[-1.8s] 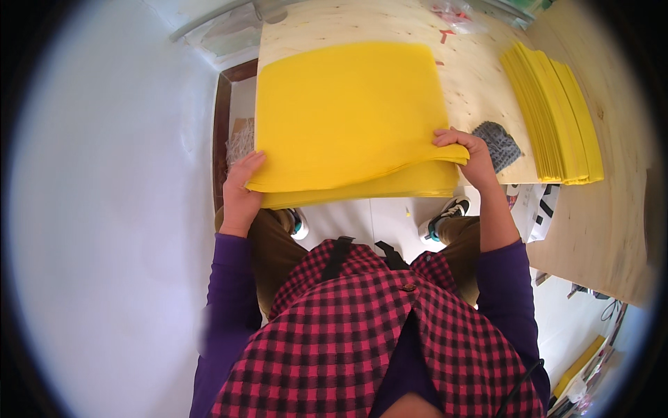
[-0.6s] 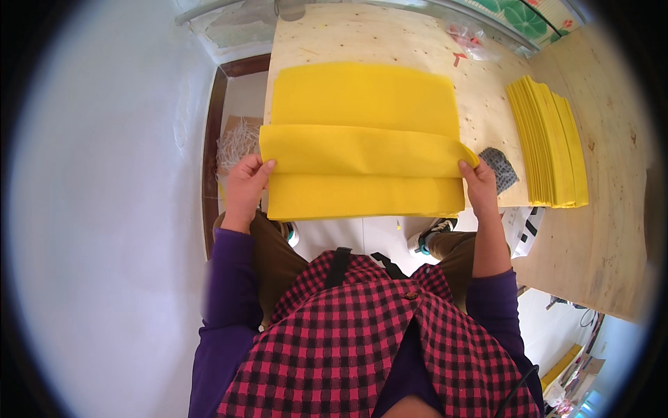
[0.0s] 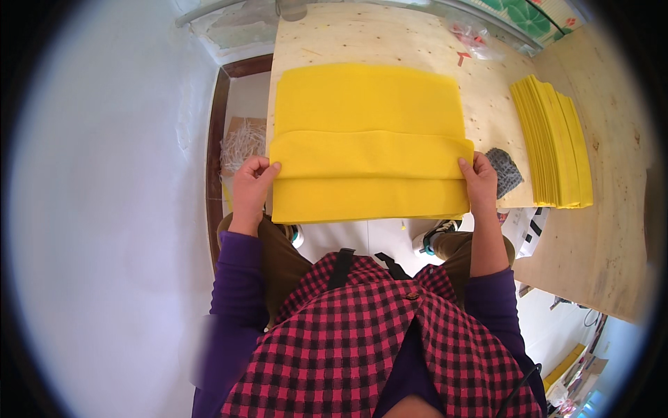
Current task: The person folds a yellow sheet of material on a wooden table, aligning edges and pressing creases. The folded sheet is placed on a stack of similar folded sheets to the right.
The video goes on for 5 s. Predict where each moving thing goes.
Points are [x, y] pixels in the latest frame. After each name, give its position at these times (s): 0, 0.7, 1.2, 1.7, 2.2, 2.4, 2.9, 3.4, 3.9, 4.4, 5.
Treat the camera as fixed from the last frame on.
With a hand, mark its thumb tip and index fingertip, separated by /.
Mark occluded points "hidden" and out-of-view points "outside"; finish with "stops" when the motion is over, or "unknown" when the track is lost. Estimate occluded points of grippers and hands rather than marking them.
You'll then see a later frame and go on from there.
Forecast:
left hand: [276, 165]/[272, 167] [278, 161]/[273, 164] [277, 160]/[272, 161] [278, 163]/[272, 165] [416, 191]/[418, 158] [428, 174]/[416, 139] [333, 161]/[301, 131] unknown
right hand: [460, 158]/[459, 154] [459, 160]/[466, 149] [334, 192]/[338, 144] [408, 166]/[435, 137] unknown

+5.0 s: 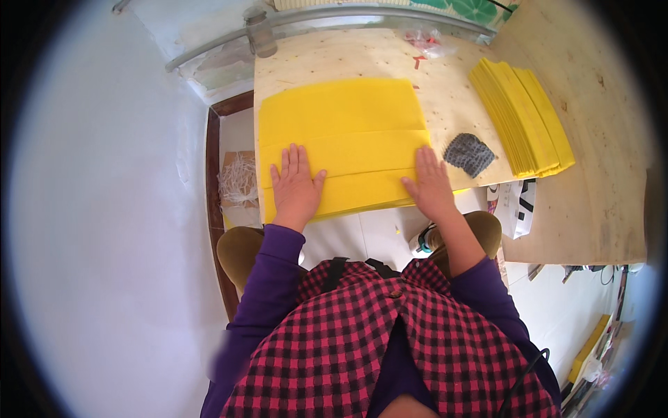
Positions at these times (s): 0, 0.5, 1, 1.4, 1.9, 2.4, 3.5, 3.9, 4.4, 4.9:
yellow sheet bundle: [342, 127] [341, 129] [341, 128] [343, 130] [340, 132] [339, 131] [345, 151] [343, 148] [338, 150] [339, 152]
left hand: [320, 173]/[298, 148] [262, 194]/[269, 189] [254, 173]/[255, 170] [256, 140]/[254, 139] [264, 121]/[267, 117] [261, 126]/[262, 123] [259, 152]/[262, 145] [259, 150]/[264, 145] [263, 150]/[267, 144] [242, 133]/[249, 123]
right hand: [405, 178]/[422, 149] [439, 162]/[431, 171] [435, 154]/[433, 162] [425, 124]/[423, 127] [416, 104]/[414, 104] [413, 99]/[413, 98] [428, 135]/[423, 133] [430, 112]/[420, 112] [354, 134]/[356, 107] [355, 141]/[360, 112]

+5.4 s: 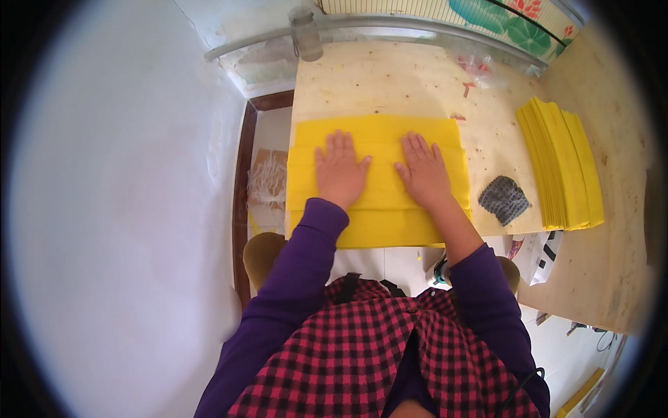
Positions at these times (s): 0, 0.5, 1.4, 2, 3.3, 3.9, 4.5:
yellow sheet bundle: [378, 178] [379, 173] [382, 174] [376, 174] [380, 174] [377, 177] [429, 86]
right hand: [397, 165]/[408, 138] [390, 150]/[412, 124] [418, 157]/[446, 140] unknown

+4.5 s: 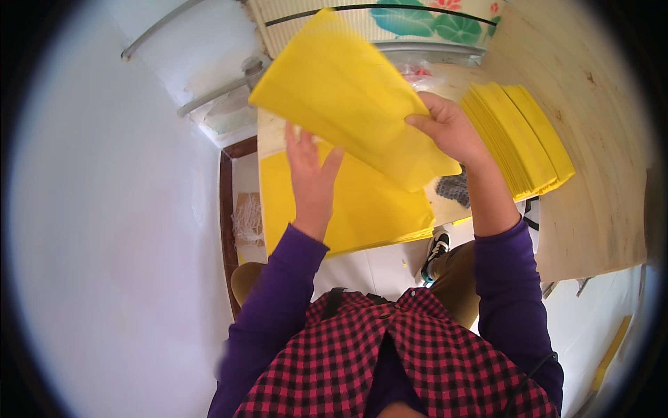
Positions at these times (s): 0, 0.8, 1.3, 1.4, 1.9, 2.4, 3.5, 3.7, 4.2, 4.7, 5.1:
yellow sheet bundle: [350, 102] [460, 87] [459, 88] [449, 80] [460, 97] [485, 125] [514, 139] [513, 139] [518, 143] [517, 141] [502, 144]
left hand: [339, 148]/[304, 120] [452, 95]/[451, 89] [453, 110]/[451, 103] [453, 107]/[451, 96] [450, 90]/[444, 74] [475, 113]/[472, 101] [495, 112]/[492, 107] [493, 109]/[490, 103] [496, 103]/[477, 88] [486, 94]/[470, 97] [482, 92]/[465, 97]
right hand: [406, 119]/[396, 107] [466, 115]/[465, 107] [462, 129]/[459, 124] [464, 125]/[460, 120] [488, 139]/[486, 133] [522, 198]/[521, 194] [547, 175]/[549, 173] [546, 174]/[549, 171] [551, 186]/[556, 184] [548, 182]/[557, 180] unknown

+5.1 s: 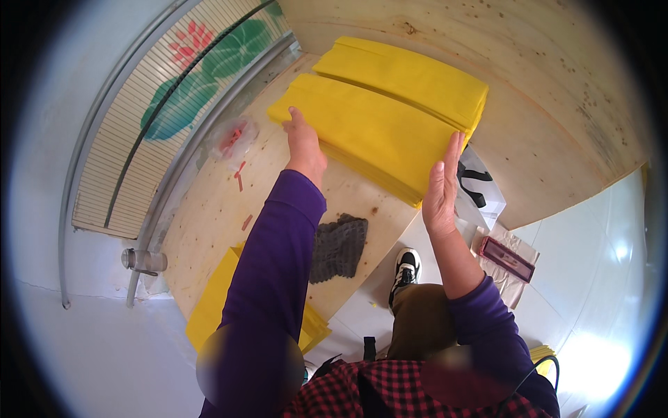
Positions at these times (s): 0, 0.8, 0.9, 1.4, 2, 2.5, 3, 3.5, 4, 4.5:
yellow sheet bundle: [371, 130] [358, 119] stops
stack of flat yellow sheets: [213, 303] [213, 303] [213, 303] [213, 303] [213, 303] [236, 341] stops
left hand: [288, 107]/[289, 120] [226, 155]/[241, 151] [198, 197]/[210, 187] [175, 372]/[183, 358] [216, 373]/[216, 369] [206, 344]/[204, 339] [210, 350]/[207, 345] [208, 348]/[206, 343] [207, 351]/[205, 344] [212, 355]/[209, 348]

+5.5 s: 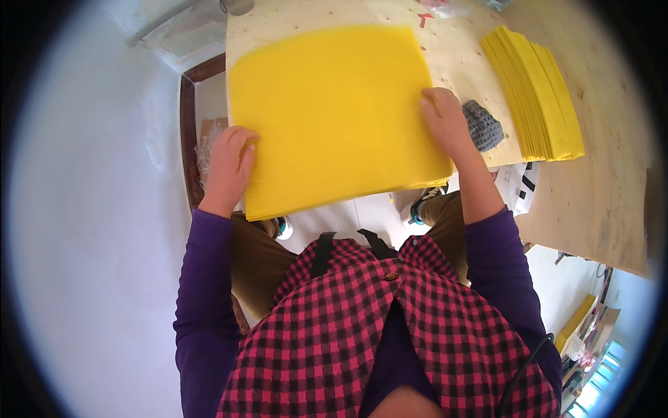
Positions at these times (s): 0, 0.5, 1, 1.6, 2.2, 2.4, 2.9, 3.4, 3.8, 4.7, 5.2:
left hand: [251, 150]/[254, 139] [251, 183]/[251, 166] [248, 173]/[248, 167] [247, 179]/[247, 174] [246, 179]/[247, 174] unknown
right hand: [423, 105]/[427, 93] [428, 147]/[426, 129] [429, 142]/[429, 134] [444, 147]/[444, 136] [444, 144]/[444, 137] [444, 142]/[445, 137] stops

